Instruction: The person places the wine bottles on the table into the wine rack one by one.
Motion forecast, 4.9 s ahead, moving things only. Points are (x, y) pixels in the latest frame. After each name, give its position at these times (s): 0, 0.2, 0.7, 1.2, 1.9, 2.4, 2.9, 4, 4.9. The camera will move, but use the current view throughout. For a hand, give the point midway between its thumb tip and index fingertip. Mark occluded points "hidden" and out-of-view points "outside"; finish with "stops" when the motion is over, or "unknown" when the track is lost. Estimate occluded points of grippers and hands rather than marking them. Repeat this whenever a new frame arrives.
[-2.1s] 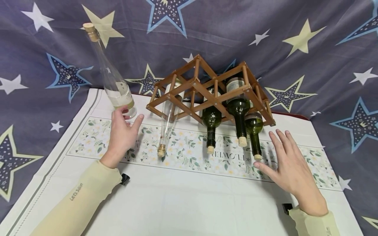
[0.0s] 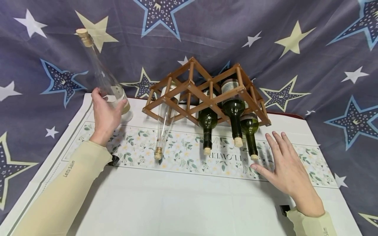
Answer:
clear glass wine bottle with white and gold label: (108, 85) (108, 85) (107, 85) (103, 85) (97, 86) (97, 88) (104, 92) (132, 105) (154, 112)
left hand: (110, 93) (110, 94) (109, 95) (108, 95) (104, 99) (109, 100) (117, 103) (143, 113) (161, 119)

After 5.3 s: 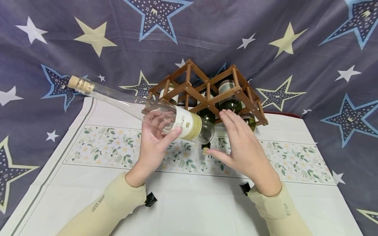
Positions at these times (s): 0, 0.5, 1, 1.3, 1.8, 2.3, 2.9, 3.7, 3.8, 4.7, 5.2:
clear glass wine bottle with white and gold label: (160, 116) (166, 119) (169, 121) (168, 122) (169, 121) (175, 116) (183, 112) (188, 114) (188, 115) (184, 124) (183, 126)
left hand: (167, 121) (174, 125) (177, 128) (176, 128) (177, 127) (173, 123) (162, 119) (159, 121) (161, 120) (168, 121) (170, 126)
right hand: (208, 131) (201, 132) (198, 133) (197, 133) (200, 131) (209, 125) (219, 121) (225, 120) stops

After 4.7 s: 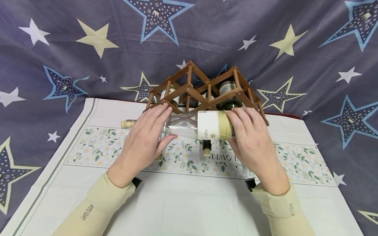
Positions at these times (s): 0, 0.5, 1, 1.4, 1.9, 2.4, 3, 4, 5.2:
clear glass wine bottle with white and gold label: (185, 125) (184, 127) (183, 129) (180, 131) (178, 131) (174, 132) (170, 136) (165, 138) (160, 141)
left hand: (170, 122) (171, 126) (171, 129) (167, 132) (165, 135) (160, 137) (156, 141) (151, 145) (146, 151)
right hand: (227, 122) (225, 123) (223, 123) (220, 123) (219, 121) (227, 119) (243, 122) (256, 131) (264, 139)

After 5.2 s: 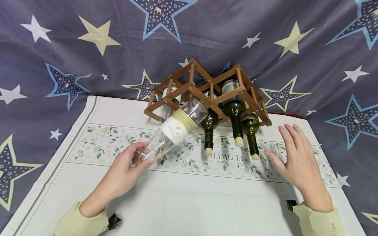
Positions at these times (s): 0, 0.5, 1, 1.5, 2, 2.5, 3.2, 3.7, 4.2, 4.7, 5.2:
clear glass wine bottle with white and gold label: (161, 140) (160, 139) (160, 138) (161, 137) (164, 137) (169, 136) (171, 137) (173, 138) (176, 138) (177, 137) (180, 133)
left hand: (148, 150) (147, 150) (147, 149) (148, 149) (150, 149) (153, 149) (155, 152) (159, 154) (162, 155) (164, 153) (167, 150)

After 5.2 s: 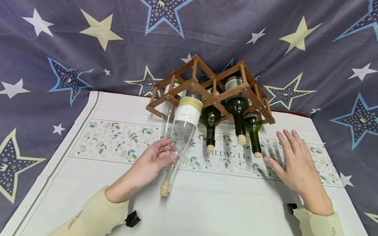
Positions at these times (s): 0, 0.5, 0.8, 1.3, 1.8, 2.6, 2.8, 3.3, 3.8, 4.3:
clear glass wine bottle with white and gold label: (182, 130) (185, 126) (186, 122) (189, 115) (189, 110) (190, 104) (190, 103) (191, 101) (191, 100) (191, 98)
left hand: (169, 147) (172, 144) (175, 140) (177, 132) (178, 126) (179, 120) (179, 119) (181, 117) (180, 115) (181, 113)

